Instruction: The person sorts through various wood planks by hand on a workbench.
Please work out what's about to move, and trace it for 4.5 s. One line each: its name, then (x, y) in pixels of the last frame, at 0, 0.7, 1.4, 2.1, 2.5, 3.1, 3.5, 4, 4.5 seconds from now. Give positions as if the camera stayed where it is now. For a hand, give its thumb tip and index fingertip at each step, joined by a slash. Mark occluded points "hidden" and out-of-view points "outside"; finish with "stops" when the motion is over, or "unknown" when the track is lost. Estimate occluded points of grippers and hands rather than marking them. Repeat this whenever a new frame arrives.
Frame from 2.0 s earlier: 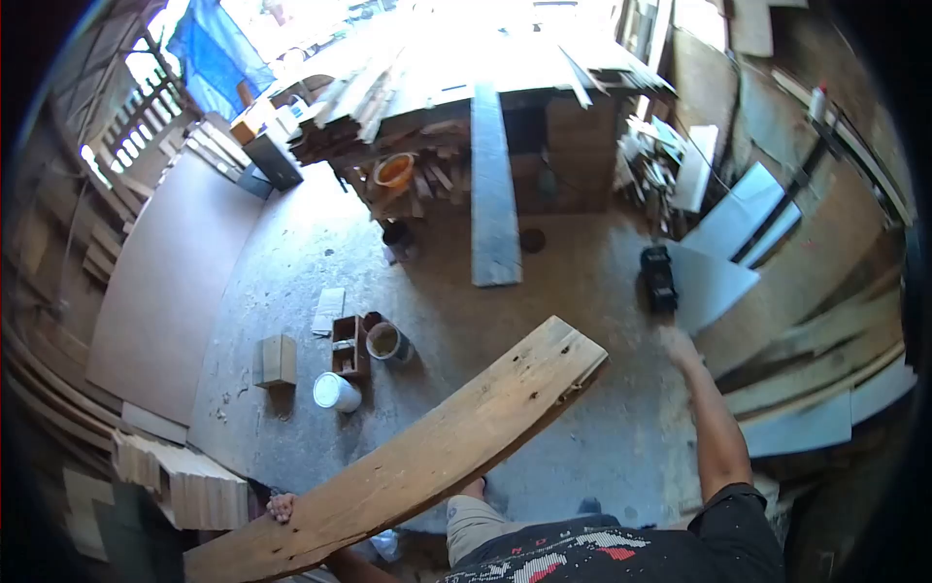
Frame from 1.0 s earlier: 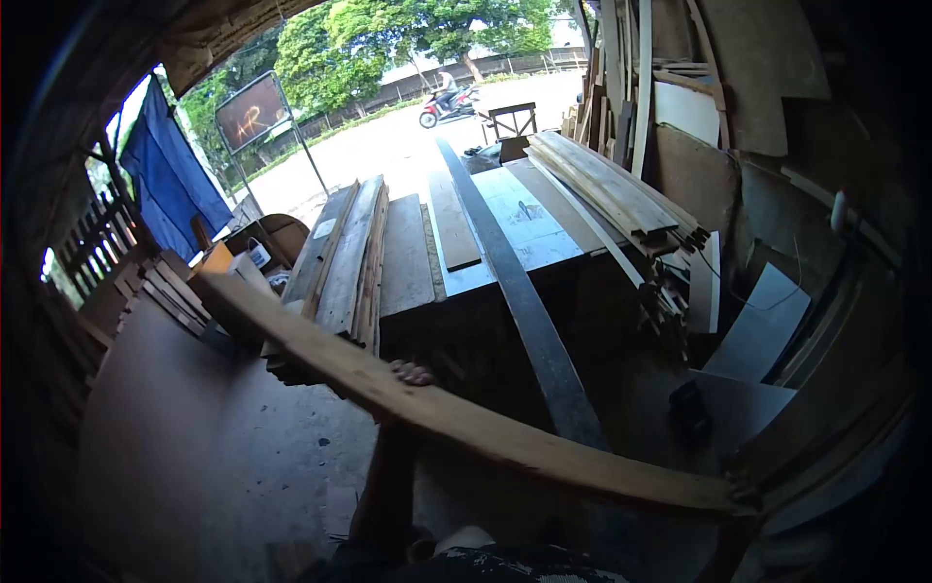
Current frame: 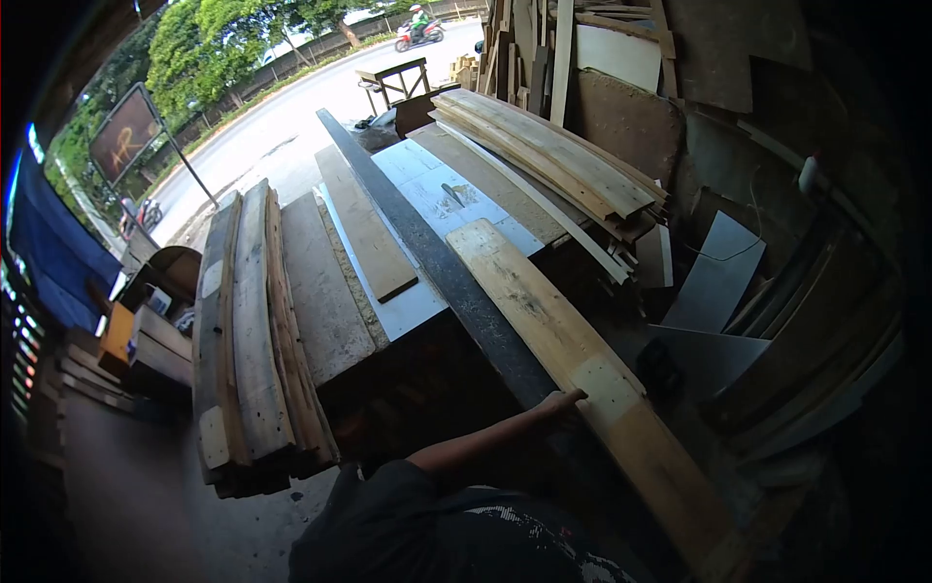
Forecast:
wide pine plank: (590, 372) (586, 370) (576, 360) (592, 379) (585, 374) (593, 360) (601, 341) (584, 348) (584, 345)
left hand: (581, 397)/(580, 405) (593, 345)/(590, 323) (577, 328)/(574, 307) (575, 324)/(573, 305) (574, 326)/(572, 305) (608, 362)/(605, 334) (477, 274)/(472, 272) (404, 268)/(368, 273) (403, 263)/(366, 261)
right hand: (737, 520)/(736, 517) (722, 526)/(719, 523) (717, 515)/(714, 512) (717, 507)/(718, 509) (717, 512)/(717, 513) (768, 429)/(765, 433) (757, 400)/(754, 405) (749, 385)/(747, 393) (733, 399)/(731, 407)

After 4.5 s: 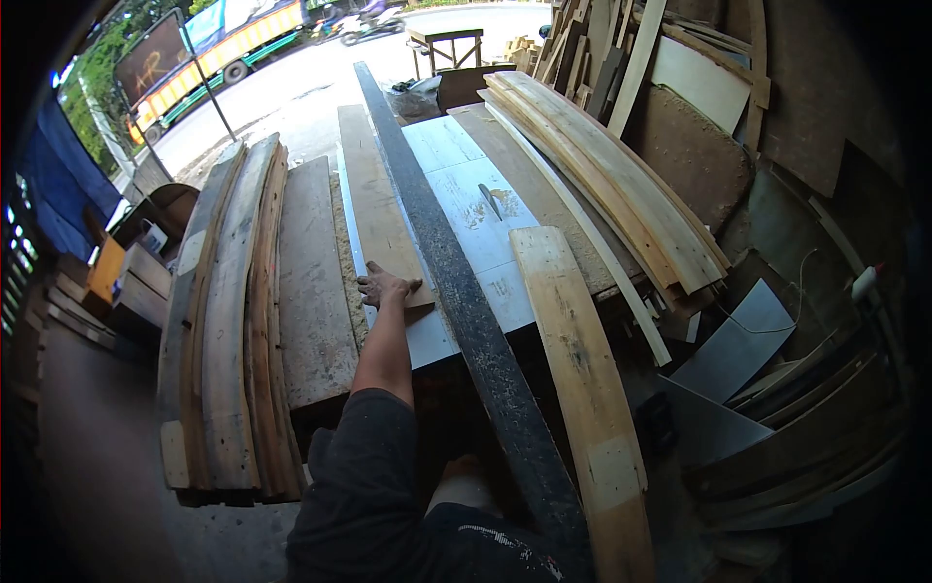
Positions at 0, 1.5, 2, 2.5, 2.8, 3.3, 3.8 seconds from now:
wide pine plank: (600, 415) (608, 444) (616, 451) (603, 433) (599, 422) (592, 411) (586, 403)
thin plywood strip: (379, 204) (497, 354) (521, 383) (512, 357) (510, 337) (503, 308) (503, 308)
left hand: (415, 282)/(370, 269) (540, 485)/(533, 467) (586, 533)/(576, 510) (624, 544)/(604, 520) (621, 542)/(601, 520) (522, 344)/(507, 326) (504, 317)/(488, 285)
right hand: (731, 518)/(726, 522) (642, 504)/(644, 514) (658, 504)/(664, 513) (653, 495)/(654, 506) (645, 492)/(647, 502) (636, 482)/(639, 484) (633, 477)/(638, 487)

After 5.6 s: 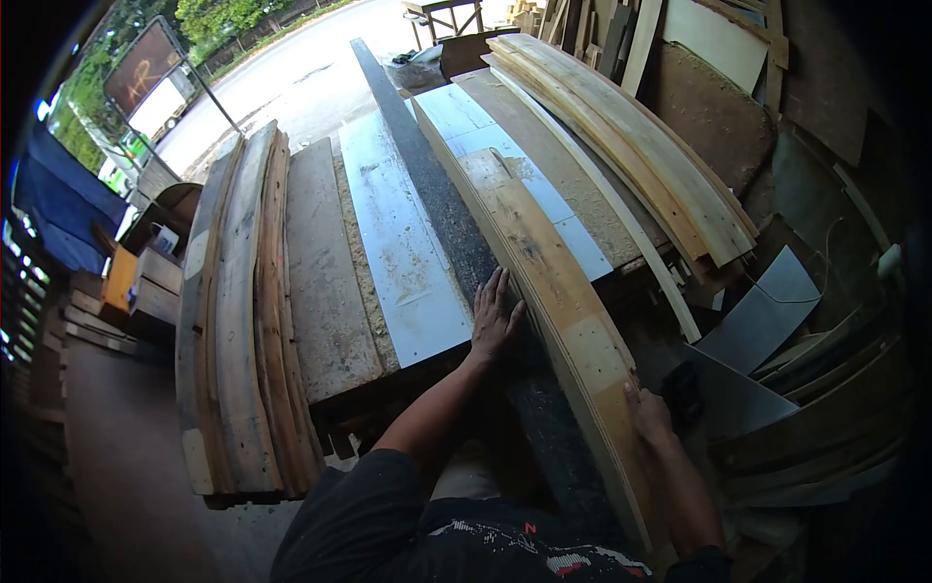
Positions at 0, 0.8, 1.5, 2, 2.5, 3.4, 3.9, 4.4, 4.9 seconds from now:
wide pine plank: (580, 324) (559, 289) (543, 261) (538, 257) (549, 269) (538, 255) (532, 245) (522, 228) (511, 218)
right hand: (628, 387)/(638, 405) (604, 338)/(617, 360) (586, 304)/(600, 328) (582, 290)/(594, 312) (645, 412)/(650, 419) (631, 383)/(636, 399) (616, 353)/(623, 371) (600, 324)/(609, 344) (588, 303)/(600, 324)

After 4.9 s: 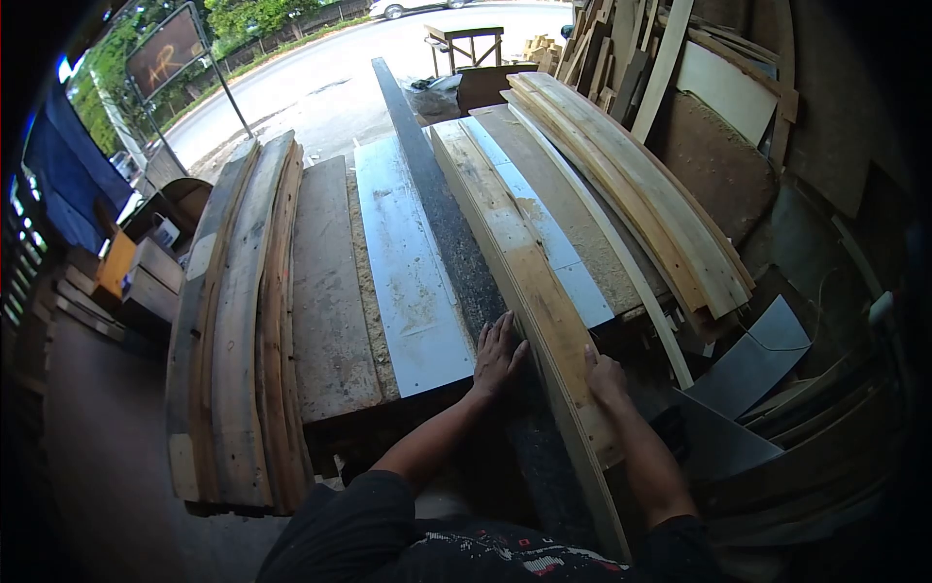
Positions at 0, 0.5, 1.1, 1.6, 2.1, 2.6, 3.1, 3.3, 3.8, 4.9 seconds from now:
wide pine plank: (521, 259) (518, 258) (510, 246) (510, 239) (511, 232) (506, 218) (501, 210) (499, 204) (488, 190) (480, 172)
left hand: (527, 343)/(508, 312) (521, 341)/(507, 313) (515, 229)/(507, 232) (517, 238)/(508, 241) (512, 229)/(507, 232) (507, 217)/(501, 218) (498, 206)/(496, 207) (493, 199)/(494, 201) (487, 187)/(486, 189) (484, 184)/(480, 186)
right hand: (590, 347)/(598, 367) (585, 340)/(593, 358) (626, 420)/(629, 430) (627, 428)/(628, 430) (622, 419)/(623, 421) (615, 401)/(616, 404) (605, 381)/(608, 385) (601, 368)/(607, 373) (589, 344)/(599, 350) (550, 299)/(552, 306)

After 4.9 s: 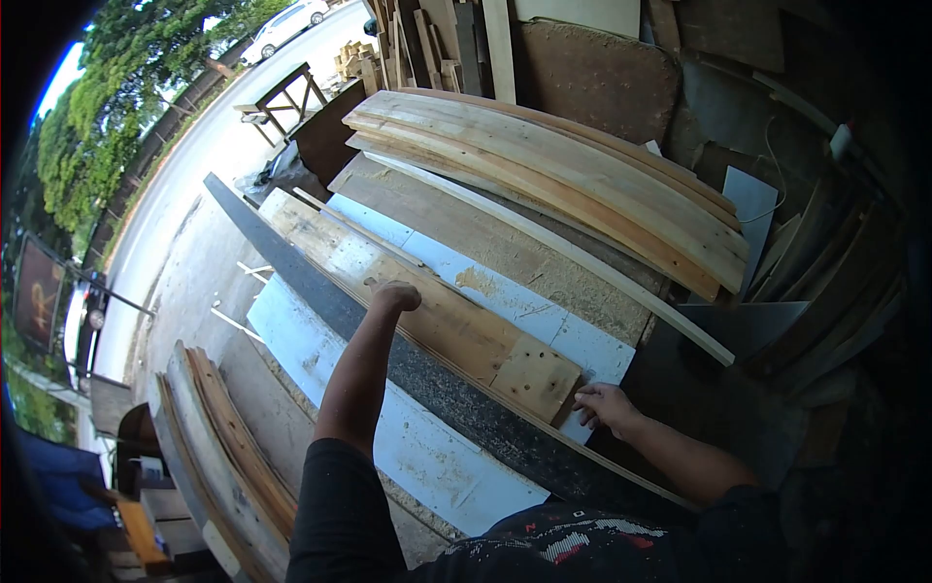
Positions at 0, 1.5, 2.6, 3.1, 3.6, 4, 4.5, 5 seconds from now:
wide pine plank: (400, 291) (347, 264) (303, 234) (302, 241) (298, 250) (318, 288) (397, 368) (385, 379)
thin plywood strip: (473, 386) (473, 386) (473, 386) (430, 332) (435, 362) (442, 386) (449, 448) (449, 448)
left hand: (411, 293)/(405, 293) (348, 257)/(350, 254) (343, 236)/(346, 234) (408, 332)/(365, 326) (382, 366)/(375, 359) (387, 389)/(368, 393) (395, 362)/(399, 350) (404, 384)/(414, 370)
right hand: (575, 393)/(576, 391) (466, 344)/(466, 350) (349, 236)/(362, 258) (349, 257)/(359, 254) (378, 278)/(387, 269) (436, 336)/(449, 322) (562, 466)/(557, 435) (557, 495)/(547, 462)

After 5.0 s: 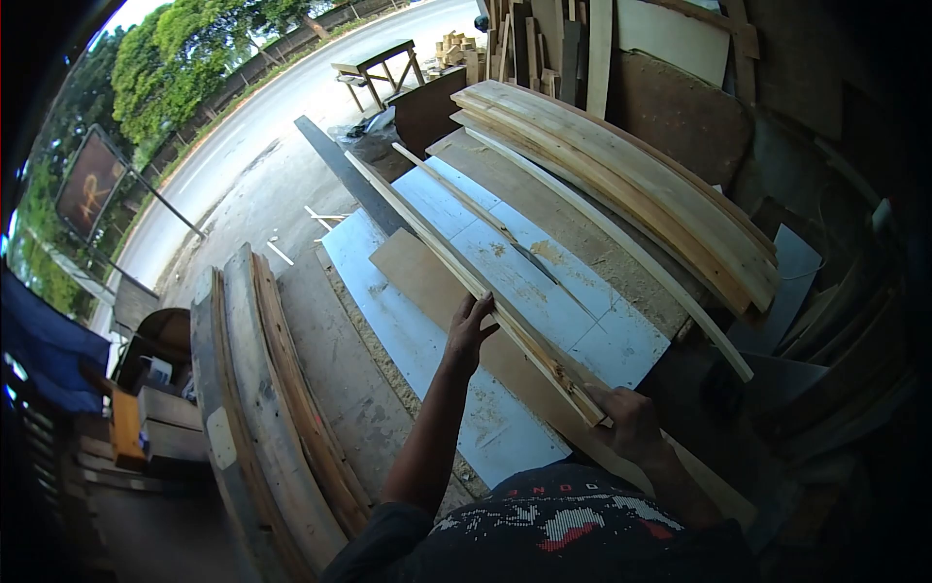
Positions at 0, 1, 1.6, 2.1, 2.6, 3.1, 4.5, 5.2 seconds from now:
wide pine plank: (473, 284) (481, 280) (475, 263) (468, 269) (489, 262) (500, 277) (530, 299) (613, 394)
thin plywood strip: (510, 364) (510, 364) (505, 350) (504, 351) (503, 349) (529, 367) (492, 390) (381, 506)
left hand: (486, 295)/(492, 294) (476, 312)/(473, 309) (512, 386)/(519, 392) (514, 383)/(519, 394) (524, 380)/(522, 397) (531, 378)/(529, 377) (561, 433)/(550, 435) (424, 463)/(388, 447)
right hand: (591, 425)/(592, 386) (594, 413)/(599, 389) (604, 404)/(612, 385) (599, 409)/(602, 384) (613, 386)/(621, 372) (622, 383)/(634, 376) (678, 426)/(687, 408) (719, 488)/(729, 473)

